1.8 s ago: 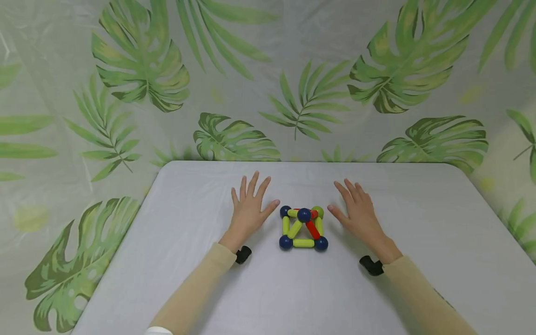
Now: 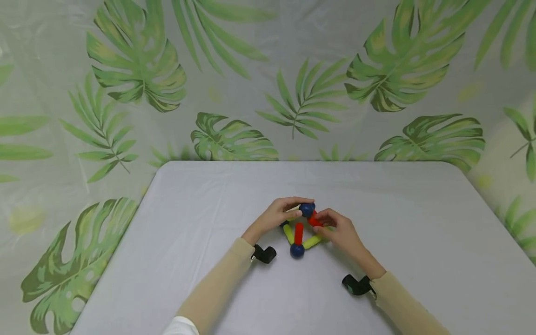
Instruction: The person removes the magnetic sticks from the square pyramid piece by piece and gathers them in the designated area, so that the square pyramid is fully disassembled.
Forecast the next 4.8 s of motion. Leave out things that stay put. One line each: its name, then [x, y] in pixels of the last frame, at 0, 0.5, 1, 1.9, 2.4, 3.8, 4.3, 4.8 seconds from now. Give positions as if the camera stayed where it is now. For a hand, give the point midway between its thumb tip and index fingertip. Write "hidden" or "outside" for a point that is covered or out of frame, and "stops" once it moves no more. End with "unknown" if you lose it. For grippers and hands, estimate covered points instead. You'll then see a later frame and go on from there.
blue magnetic ball: [307, 208] [306, 209] [307, 213] [308, 210] [306, 207] [292, 190] [284, 182] [286, 179]
red magnetic stick: [299, 234] [291, 230] [287, 232] [291, 209] [290, 208] [290, 210] stops
red magnetic stick: [315, 221] [311, 229] [308, 237] [289, 230] [289, 227] [288, 228] stops
yellow-green magnetic stick: [292, 219] [294, 210] [296, 213] [307, 218] [313, 221] stops
yellow-green magnetic stick: hidden [316, 212] [318, 219] [313, 224] [310, 231] [309, 235] stops
blue magnetic ball: [297, 250] [285, 246] [279, 244] hidden hidden [281, 211] stops
yellow-green magnetic stick: [289, 234] [285, 230] hidden hidden hidden [297, 214] stops
yellow-green magnetic stick: [312, 242] [302, 245] [296, 248] hidden hidden [281, 226] stops
green magnetic ball: hidden [320, 247] [315, 252] [285, 241] [283, 240] [281, 242] [283, 246] [283, 246]
red magnetic stick: hidden hidden [318, 236] [301, 240] [300, 241] [298, 245] stops
blue magnetic ball: hidden [320, 213] [319, 224] [318, 243] [318, 244] [316, 248] stops
blue magnetic ball: [284, 225] [287, 211] [297, 210] [314, 209] [315, 212] [316, 213] stops
left hand: [310, 207] [312, 208] [312, 211] [314, 210] [312, 206] [298, 189] [290, 181] [292, 177]

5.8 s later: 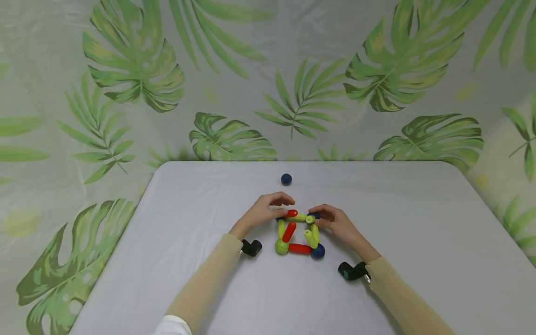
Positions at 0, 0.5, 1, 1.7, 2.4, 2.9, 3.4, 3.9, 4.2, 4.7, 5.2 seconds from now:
red magnetic stick: [291, 213] [290, 212] [278, 201] [249, 185] stops
red magnetic stick: [289, 232] [289, 232] [289, 232] [289, 232] [289, 232] [290, 233] [291, 233] [266, 210] [247, 196] [246, 191] [249, 192]
left hand: [294, 206] [297, 213] [285, 201] [256, 185] [280, 210] [297, 234] [297, 232] [271, 210] [251, 197] [247, 191] [255, 188]

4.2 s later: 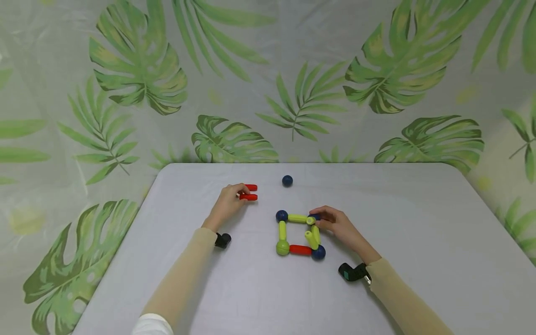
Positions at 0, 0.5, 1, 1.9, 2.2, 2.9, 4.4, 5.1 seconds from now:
yellow-green magnetic stick: [311, 221] [311, 221] [311, 221] [304, 220] [297, 219] [247, 198] stops
yellow-green magnetic stick: [312, 240] [312, 240] [312, 240] [312, 240] [312, 240] [312, 240] [301, 231] [247, 203]
left hand: [252, 198] [249, 192] [257, 189] [306, 222] [295, 219] [246, 197] [301, 231] [248, 202]

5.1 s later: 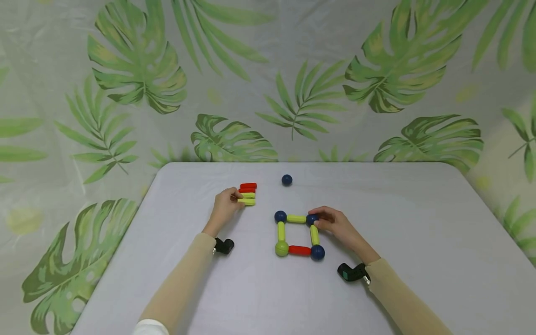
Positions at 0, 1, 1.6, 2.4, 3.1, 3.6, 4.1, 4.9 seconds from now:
blue magnetic ball: [281, 217] [283, 219] [282, 214] [278, 183] stops
yellow-green magnetic stick: [296, 219] [299, 222] [300, 223] [300, 223] [301, 224] [275, 212] [244, 207] [247, 204]
left hand: [247, 201] [290, 220] [292, 214] [283, 183] [306, 223] [281, 213] [250, 207] [290, 228]

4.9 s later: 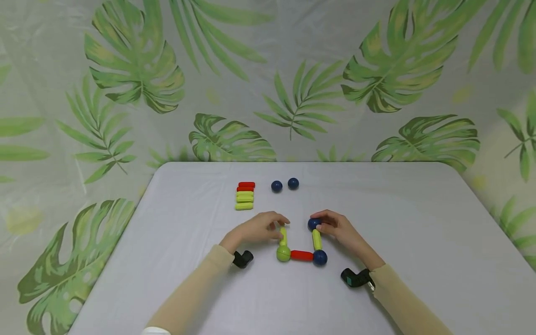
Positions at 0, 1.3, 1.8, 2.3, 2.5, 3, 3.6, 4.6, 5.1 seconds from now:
yellow-green magnetic stick: [283, 236] [243, 210] stops
green magnetic ball: [283, 253] [283, 253] [283, 253] [283, 252] [284, 252] [286, 200] [286, 193] stops
red magnetic stick: [301, 255] [301, 255] [301, 255] [301, 255] [301, 255] [301, 255] [301, 255] [302, 256] [273, 230]
left hand: [288, 228] [244, 209] [246, 209] [293, 255] [292, 256] [293, 200] [293, 191] [308, 255] [276, 230]

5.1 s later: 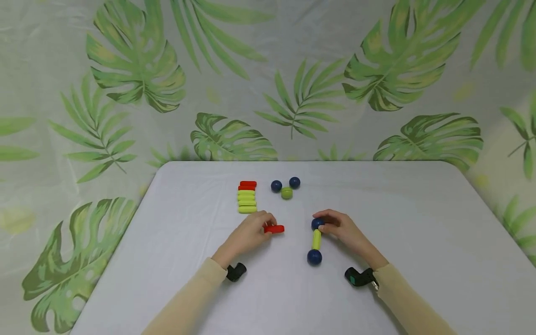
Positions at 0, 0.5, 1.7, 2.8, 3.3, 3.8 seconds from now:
red magnetic stick: [274, 229] [247, 215] stops
blue magnetic ball: [314, 257] [296, 245] [288, 225] [280, 203] stops
yellow-green magnetic stick: [317, 239] [311, 238] [310, 241] [307, 238] [272, 222] [246, 220]
blue magnetic ball: [317, 224] [325, 229] [327, 237] [321, 236] [312, 225] [305, 206]
left hand: [277, 229] [248, 215] [295, 225] [314, 238] [279, 223] [251, 220]
right hand: [319, 221] [326, 227] [326, 234] [320, 233] [313, 223] [306, 203]

